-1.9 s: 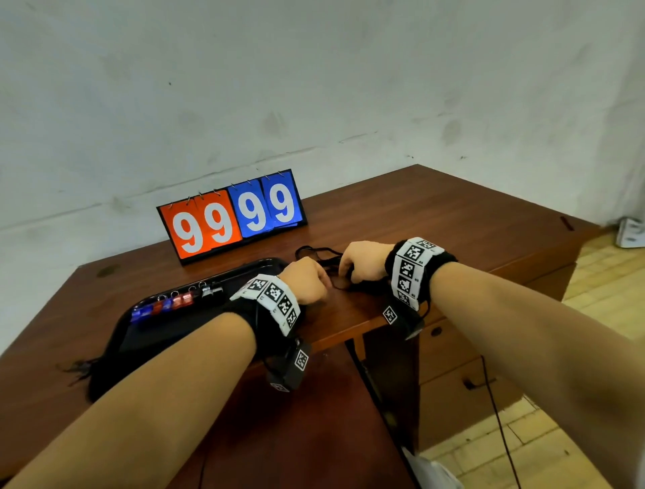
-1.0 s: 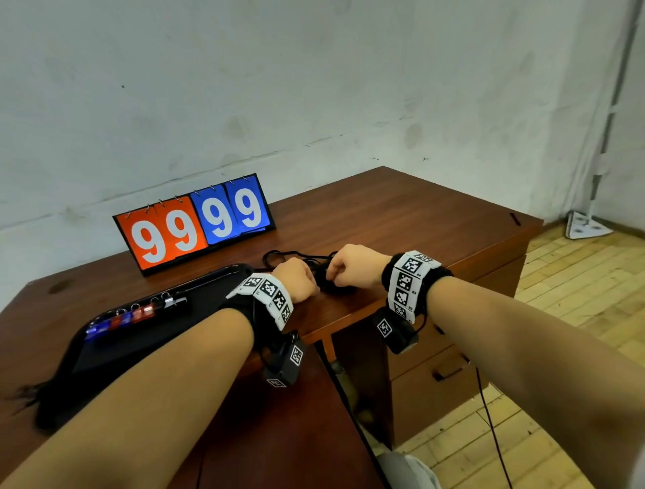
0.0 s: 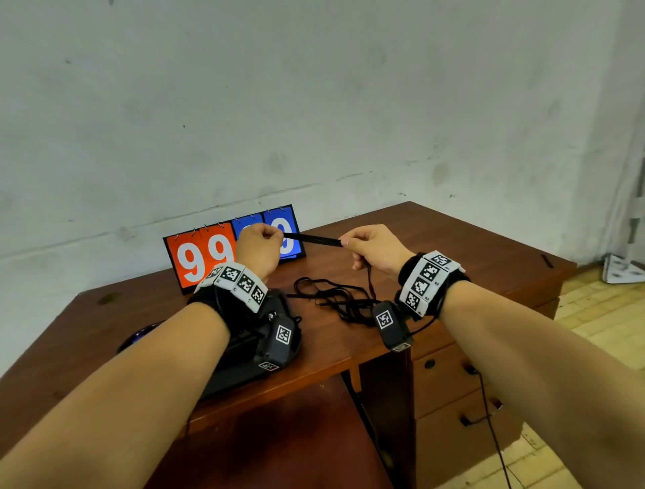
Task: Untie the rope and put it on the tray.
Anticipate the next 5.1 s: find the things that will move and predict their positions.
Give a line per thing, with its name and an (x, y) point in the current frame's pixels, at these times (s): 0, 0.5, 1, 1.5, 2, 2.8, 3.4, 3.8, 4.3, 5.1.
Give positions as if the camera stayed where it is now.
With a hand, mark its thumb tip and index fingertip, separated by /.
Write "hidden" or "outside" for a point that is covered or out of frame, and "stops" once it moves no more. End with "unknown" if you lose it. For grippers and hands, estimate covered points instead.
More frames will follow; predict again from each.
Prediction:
black rope: (338, 243) (313, 243) (220, 277) (176, 328) (187, 345) (198, 361) (196, 361) hidden hidden hidden
left hand: (277, 232)/(282, 235) (221, 246)/(230, 244) (123, 287)/(124, 288) (57, 359)/(62, 352) (75, 370)/(73, 373) (92, 389)/(89, 392) (90, 384)/(87, 389) (145, 341)/(154, 342) (279, 293)/(285, 294) (307, 287)/(305, 288)
right hand: (344, 241)/(340, 245) (352, 238)/(348, 243) (314, 266)/(304, 265) (274, 298)/(271, 303) (286, 315)/(283, 317) (287, 323)/(285, 322) (287, 315)/(283, 320) (310, 302)/(304, 292) (357, 282)/(347, 276) (340, 296)/(329, 293)

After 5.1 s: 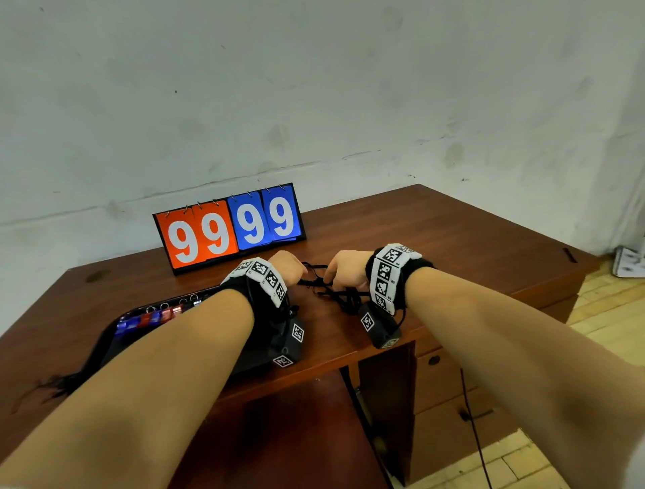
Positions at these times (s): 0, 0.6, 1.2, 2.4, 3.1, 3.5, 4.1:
black rope: (319, 277) (325, 279) (344, 275) (312, 259) (256, 237) (188, 264) (150, 316)
left hand: (305, 275)/(304, 275) (304, 277)/(313, 274) (323, 291)/(327, 284) (295, 231)/(297, 232) (211, 238)/(211, 232) (101, 279)/(95, 271) (28, 340)/(17, 337)
right hand: (342, 286)/(330, 281) (339, 287)/(330, 290) (357, 269)/(348, 264) (327, 231)/(323, 228) (264, 234)/(261, 237) (251, 254)/(250, 256) (262, 293)/(258, 295)

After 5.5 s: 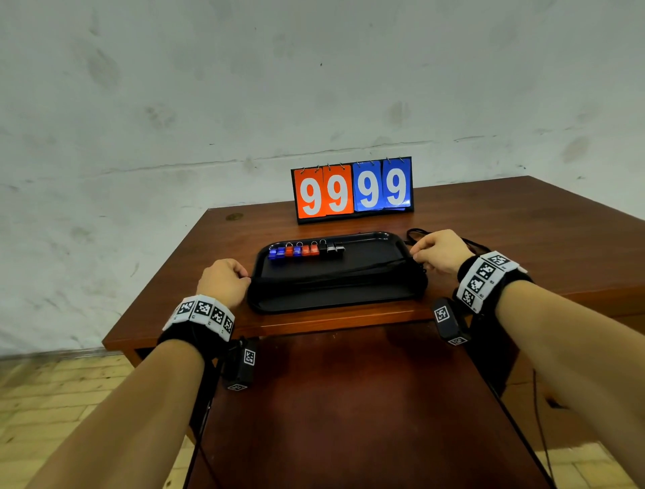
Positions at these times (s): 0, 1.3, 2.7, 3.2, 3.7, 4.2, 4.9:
black rope: hidden (473, 240) (423, 236) (450, 232) (451, 237) (445, 232) (376, 204)
left hand: (247, 279)/(247, 280) (390, 231)/(394, 231) (408, 225)/(419, 223) (439, 226)/(440, 217) (435, 219)/(437, 222) (419, 201)/(417, 202) (312, 202)/(312, 203)
right hand: (418, 257)/(413, 257) (499, 226)/(489, 222) (437, 245)/(434, 245) (440, 216)/(437, 213) (446, 213)/(434, 202) (423, 207)/(416, 207) (409, 199)/(406, 205)

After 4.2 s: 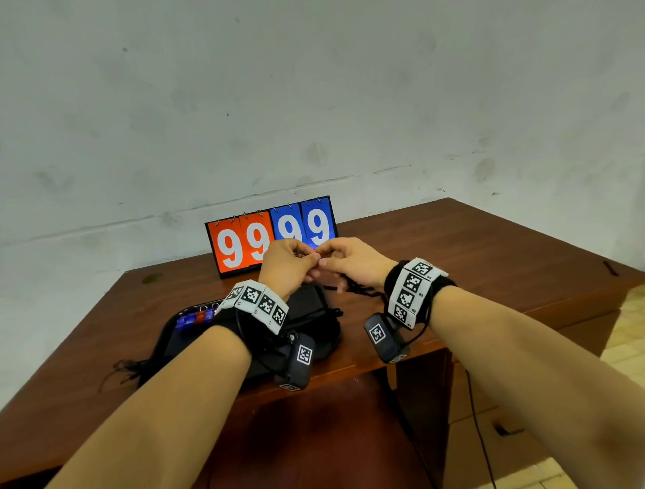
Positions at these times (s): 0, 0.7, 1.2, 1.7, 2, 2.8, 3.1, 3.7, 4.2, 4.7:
black rope: (348, 282) (270, 264) (209, 297) (223, 315) (235, 325) (244, 341) (243, 341) hidden hidden hidden
black rope: (375, 294) (375, 294) (375, 294) (375, 294) (375, 294) (375, 294) (375, 294) (375, 294) (375, 294) (347, 288)
left hand: (316, 253)/(315, 255) (199, 270)/(201, 271) (112, 308)/(111, 311) (113, 327)/(112, 330) (127, 339)/(126, 344) (140, 362)/(140, 362) (140, 363)/(140, 362) (175, 329)/(179, 328) (297, 292)/(300, 294) (324, 271)/(329, 272)
right hand: (319, 261)/(314, 261) (298, 257)/(299, 263) (291, 282)/(289, 287) (316, 299)/(322, 307) (327, 302)/(329, 309) (332, 310)/(331, 311) (329, 312)/(329, 314) (347, 281)/(344, 285) (402, 280)/(391, 277) (356, 297)/(351, 281)

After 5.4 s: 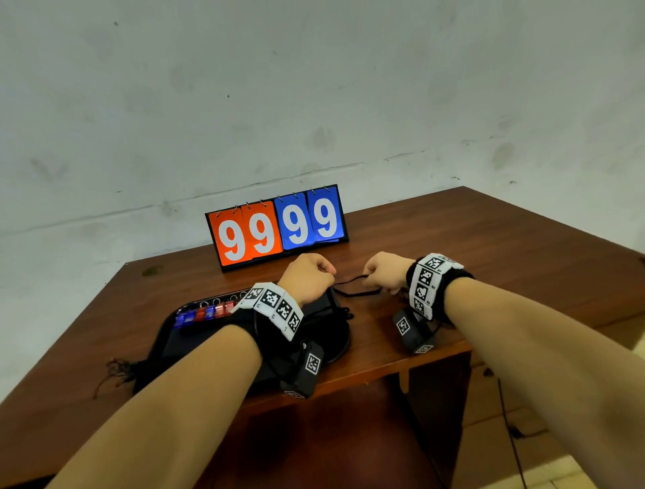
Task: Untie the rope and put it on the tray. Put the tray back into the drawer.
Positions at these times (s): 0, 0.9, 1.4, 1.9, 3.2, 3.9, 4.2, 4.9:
black rope: (361, 286) (389, 279) (395, 287) (313, 299) (220, 361) hidden hidden hidden
left hand: (331, 275)/(336, 273) (372, 306)/(379, 283) (349, 270)/(353, 274) (249, 256)/(251, 255) (124, 360)/(132, 365) (122, 383)/(120, 381) (134, 407)/(131, 419) (149, 391)/(158, 381)
right hand: (364, 283)/(366, 286) (378, 242)/(366, 253) (393, 253)/(381, 251) (280, 272)/(288, 288) (341, 313)/(339, 317) (347, 322)/(353, 308) (339, 342)/(343, 331) (334, 341)/(329, 328)

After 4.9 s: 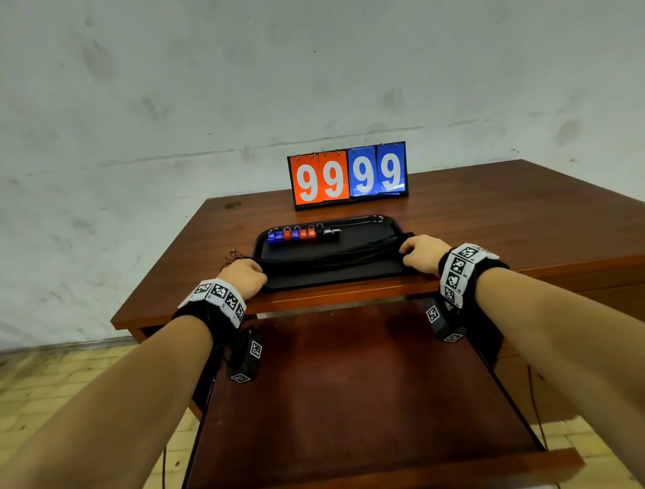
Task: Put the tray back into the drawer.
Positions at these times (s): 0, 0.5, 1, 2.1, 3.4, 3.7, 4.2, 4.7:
black tray: (331, 253) (332, 257) (333, 281) (335, 351) (344, 393) (343, 394) (344, 396) (346, 405)
left hand: (262, 275)/(265, 272) (261, 283)/(264, 280) (249, 316)/(256, 310) (203, 408)/(223, 379) (227, 446)/(238, 418) (230, 443)/(241, 416) (245, 450)/(240, 427) (256, 441)/(249, 446)
right hand: (407, 259)/(400, 252) (412, 265)/(404, 257) (431, 297)/(412, 282) (469, 376)/(440, 353) (463, 427)/(438, 402) (458, 430)/(435, 390) (460, 430)/(440, 394) (440, 398)/(436, 378)

